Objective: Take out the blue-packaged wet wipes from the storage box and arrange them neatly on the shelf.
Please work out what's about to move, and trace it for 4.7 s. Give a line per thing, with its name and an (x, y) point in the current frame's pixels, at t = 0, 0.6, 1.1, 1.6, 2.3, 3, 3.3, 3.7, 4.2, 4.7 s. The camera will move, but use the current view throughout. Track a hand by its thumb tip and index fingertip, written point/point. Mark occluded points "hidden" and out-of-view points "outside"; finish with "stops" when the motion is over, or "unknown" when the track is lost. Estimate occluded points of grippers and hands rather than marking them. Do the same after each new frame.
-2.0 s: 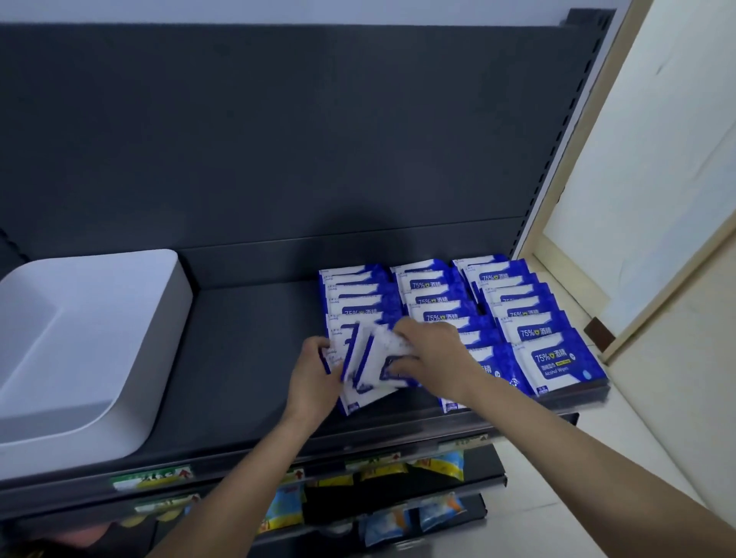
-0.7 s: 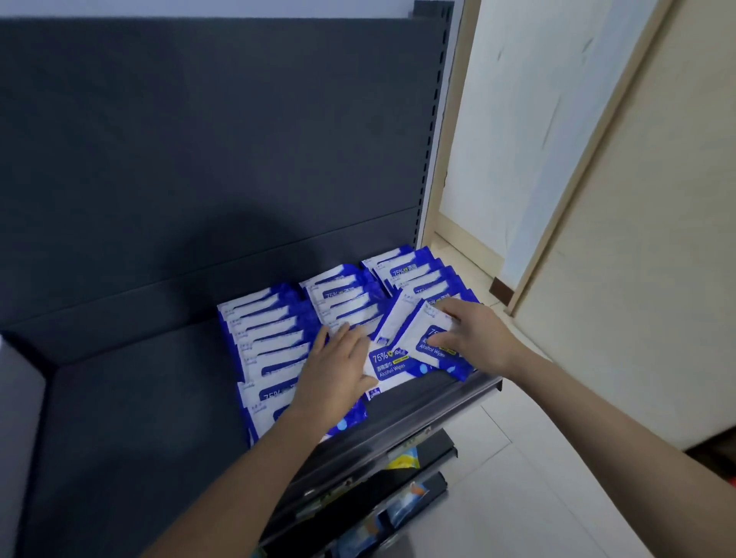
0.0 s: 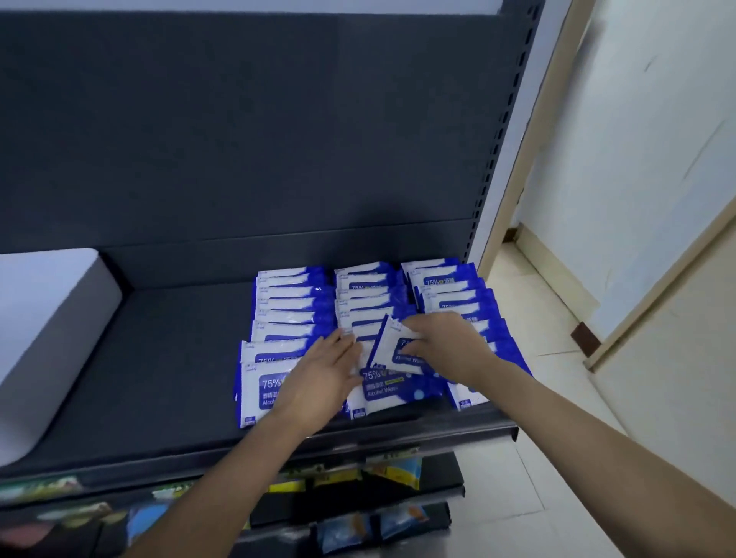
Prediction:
blue alcohol wipes pack: (409, 349) (487, 369) (488, 377) stops
left hand: (356, 385)/(354, 354) (428, 385)/(419, 340) (449, 361)/(445, 332) (480, 372)/(455, 330) (475, 352)/(451, 297) (387, 360)/(366, 321) (392, 347)/(368, 319) (298, 353)/(287, 312) (285, 362)/(265, 325) (270, 319)/(269, 305)
right hand: (401, 343)/(406, 340) (473, 369)/(465, 346) (478, 372)/(467, 358) (500, 360)/(511, 347) (482, 343)/(497, 320) (405, 363)/(404, 324) (392, 354)/(398, 319) (358, 339)/(352, 319) (303, 374)/(308, 326) (294, 343)/(311, 299)

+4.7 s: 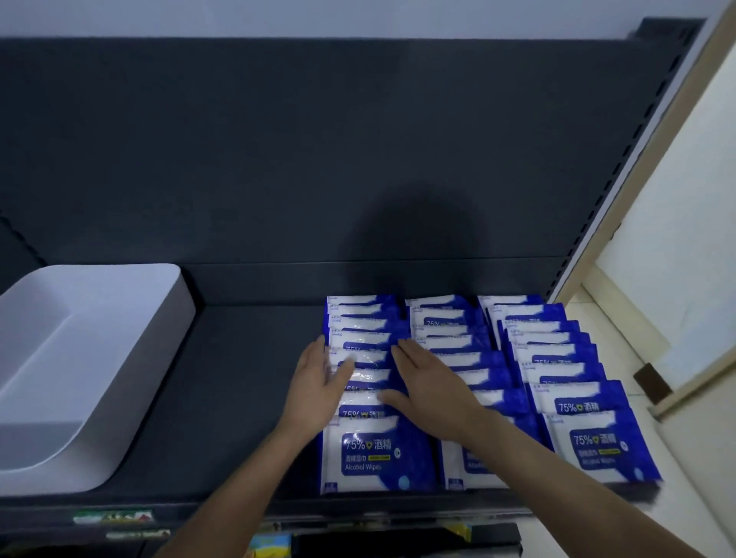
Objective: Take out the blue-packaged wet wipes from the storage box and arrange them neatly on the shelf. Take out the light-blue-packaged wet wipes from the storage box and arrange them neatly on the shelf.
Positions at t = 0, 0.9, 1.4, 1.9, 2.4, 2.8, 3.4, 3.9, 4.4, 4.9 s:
empty white storage box: (81, 370) (81, 370) (81, 370) (81, 370) (81, 370) (81, 370) (79, 374) (96, 365) outside outside
left hand: (351, 357)/(348, 340) (430, 324)/(427, 305) (431, 328)/(426, 302) (487, 369)/(465, 352) (467, 386)/(451, 354) (249, 392)/(240, 364) outside outside outside unknown
right hand: (377, 389)/(392, 338) (480, 314)/(465, 315) (469, 312)/(457, 306) (560, 335)/(564, 323) (507, 369)/(507, 343) (329, 383)/(325, 362) (76, 371)/(104, 357) (133, 384)/(116, 334) (28, 437)/outside unknown

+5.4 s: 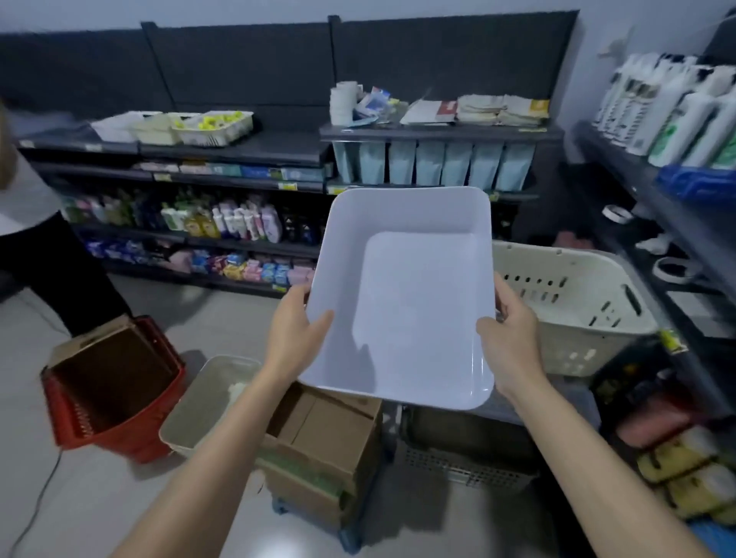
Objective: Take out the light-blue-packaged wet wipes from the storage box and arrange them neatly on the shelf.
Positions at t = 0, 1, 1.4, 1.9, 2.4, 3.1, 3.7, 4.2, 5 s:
empty white storage box: (403, 297) (310, 425) (313, 424) (311, 426) (317, 404) stops
white storage box of light-blue wipes: (355, 307) (355, 307) (355, 307) (355, 307) (356, 309) (355, 321) (347, 284) (332, 269) (559, 334)
left hand: (331, 306)/(323, 289) (256, 410)/(257, 402) (265, 400)/(268, 390) (279, 363)/(277, 358) (310, 290)/(298, 295) (320, 291)/(328, 300) (313, 251)/(320, 269) (283, 236)/(297, 249) (505, 264)/(514, 291)
right hand: (482, 327)/(473, 266) (361, 411)/(358, 407) (356, 418)/(356, 411) (368, 374)/(368, 369) (388, 301)/(386, 307) (384, 304)/(380, 307) (379, 275)/(377, 271) (377, 274)/(373, 268) (671, 389)/(656, 368)

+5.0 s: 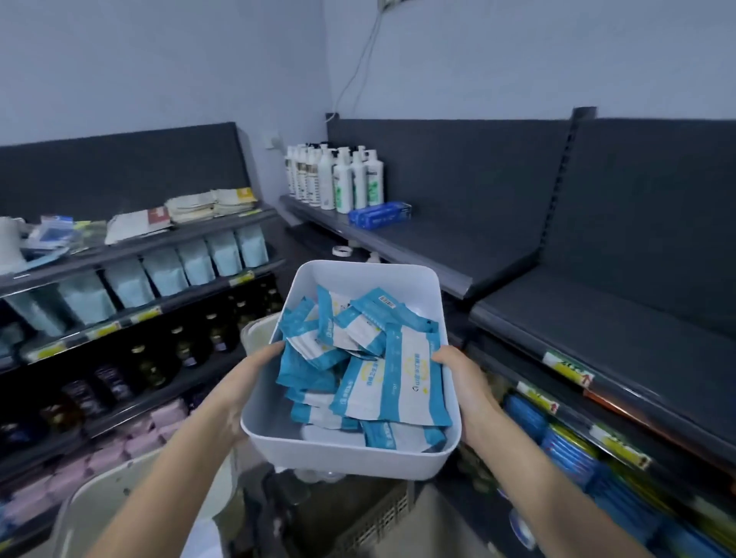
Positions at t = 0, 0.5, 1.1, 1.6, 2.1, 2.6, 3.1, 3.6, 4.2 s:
white storage box of light-blue wipes: (357, 368) (480, 286) (476, 246) (457, 247) stops
bunch of light-blue wipes packs: (339, 326) (339, 326) (339, 326) (339, 326) (339, 326) (468, 210) (476, 213) (472, 209) (475, 195)
light-blue wipes pack with barcode: (393, 312) (393, 312) (393, 312) (393, 312) (393, 312) (484, 197) (484, 197) (480, 190) (484, 177)
left hand: (288, 343)/(308, 359) (440, 255)/(438, 276) (436, 221)/(438, 230) (429, 219)/(424, 228) (438, 203)/(439, 202) (461, 208)/(440, 204) (471, 218)/(451, 208) (473, 217)/(466, 212) (473, 209)/(466, 204)
right hand: (429, 361)/(416, 352) (545, 274)/(531, 271) (529, 242)/(522, 242) (506, 241)/(509, 240) (496, 228)/(501, 214) (478, 234)/(488, 218) (478, 231)/(487, 226) (469, 229)/(478, 218) (475, 223)/(482, 211)

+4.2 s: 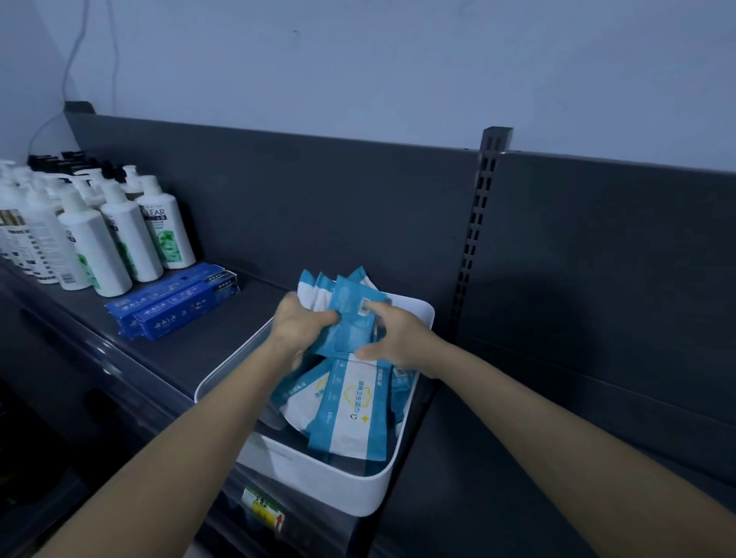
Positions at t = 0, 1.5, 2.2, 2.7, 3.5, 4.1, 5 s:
bunch of light-blue wipes packs: (342, 311) (520, 458) (497, 451) (494, 417) (493, 471) (489, 457) (533, 446)
light-blue wipes pack with barcode: (357, 316) (639, 524) outside outside stops
light-blue wipes pack: (336, 328) (610, 520) (630, 544) stops
left hand: (341, 316)/(328, 303) (530, 455)/(523, 434) (503, 441)/(513, 417) (498, 429)/(503, 404) (545, 483)/(519, 452) (537, 458)/(529, 444) (578, 444)/(558, 419)
right hand: (350, 355)/(358, 312) (621, 505)/(629, 457) (652, 492)/(662, 468) (561, 485)/(599, 419) (606, 479)/(627, 477) (639, 449)/(641, 432) (591, 451)/(590, 448)

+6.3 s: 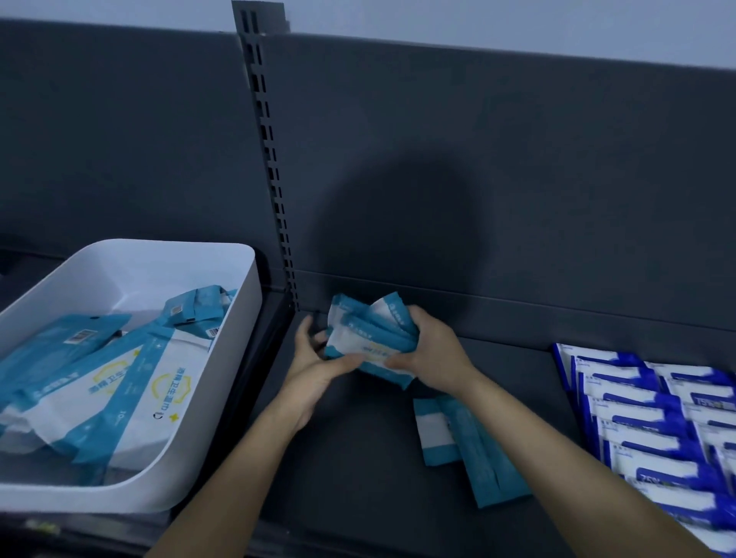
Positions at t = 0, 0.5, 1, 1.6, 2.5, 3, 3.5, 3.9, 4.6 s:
bunch of light-blue wipes packs: (371, 337) (383, 350) (389, 351) (387, 364) (380, 332) (380, 339) (373, 349) (354, 352) (348, 360)
left hand: (370, 360)/(327, 318) (378, 383)/(350, 321) (381, 357)/(368, 322) (371, 373)/(361, 328) (385, 349)/(369, 324) (360, 358)/(360, 318) (359, 355)/(347, 317) (329, 341)/(311, 306) (328, 359)/(323, 323)
right hand: (382, 360)/(387, 320) (392, 368)/(410, 306) (413, 349)/(411, 320) (451, 311)/(448, 315) (391, 345)/(389, 360) (388, 353)/(404, 308) (378, 355)/(397, 322) (373, 323)/(383, 333) (369, 343)/(362, 335)

